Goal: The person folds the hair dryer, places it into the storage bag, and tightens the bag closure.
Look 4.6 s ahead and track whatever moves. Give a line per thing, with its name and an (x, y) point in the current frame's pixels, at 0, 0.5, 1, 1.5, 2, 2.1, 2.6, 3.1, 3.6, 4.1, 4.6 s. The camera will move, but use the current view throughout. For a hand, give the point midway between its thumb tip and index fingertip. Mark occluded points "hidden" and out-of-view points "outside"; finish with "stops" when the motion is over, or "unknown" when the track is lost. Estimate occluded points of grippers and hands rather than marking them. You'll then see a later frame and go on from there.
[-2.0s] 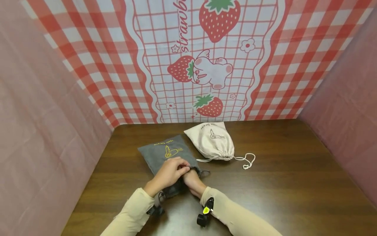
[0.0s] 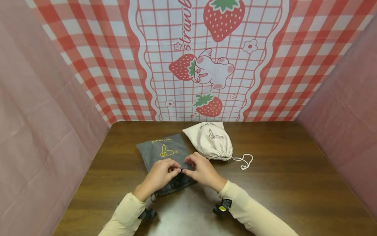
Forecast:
left hand: (184, 169) (184, 170) (174, 171) (162, 173) (155, 180) (154, 181) (156, 182) (156, 186) (148, 194) (147, 191) (141, 185)
right hand: (187, 166) (189, 166) (190, 166) (194, 164) (199, 166) (198, 166) (196, 167) (195, 173) (201, 176) (208, 174) (220, 168)

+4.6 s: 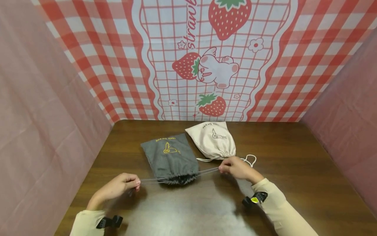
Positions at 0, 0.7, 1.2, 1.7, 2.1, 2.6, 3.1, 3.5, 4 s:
gray drawstring bag: (171, 159) (170, 152) (171, 146) (174, 148) (176, 155) stops
left hand: (143, 185) (143, 163) (132, 140) (140, 141) (144, 144) (143, 152) (146, 155) stops
right hand: (223, 169) (218, 153) (223, 130) (226, 133) (225, 141) (229, 155) (225, 159) (222, 160) (225, 160)

